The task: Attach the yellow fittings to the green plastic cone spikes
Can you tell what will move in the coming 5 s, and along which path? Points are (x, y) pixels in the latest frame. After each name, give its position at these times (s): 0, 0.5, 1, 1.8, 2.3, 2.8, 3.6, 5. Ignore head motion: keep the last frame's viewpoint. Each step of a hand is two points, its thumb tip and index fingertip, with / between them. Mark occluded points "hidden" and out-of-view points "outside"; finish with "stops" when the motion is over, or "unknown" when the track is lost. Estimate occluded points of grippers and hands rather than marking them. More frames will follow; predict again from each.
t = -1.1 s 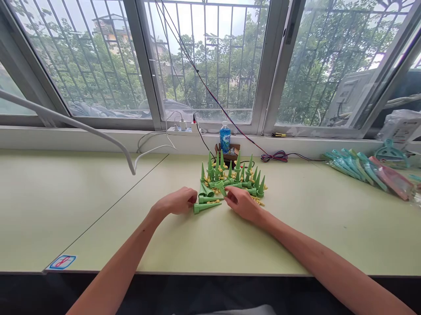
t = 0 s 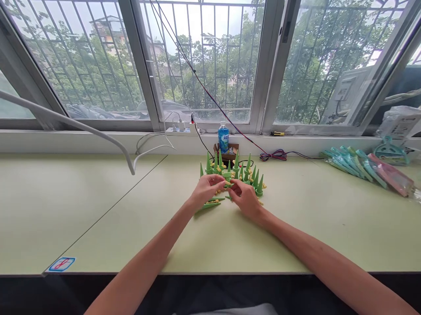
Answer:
green plastic cone spike: (228, 185) (225, 193) (225, 192) (228, 196) (230, 197) (230, 198) (229, 193) (228, 191)
right hand: (228, 189)/(227, 184) (228, 190)/(228, 188) (228, 188)/(227, 186) (232, 182)/(233, 185) stops

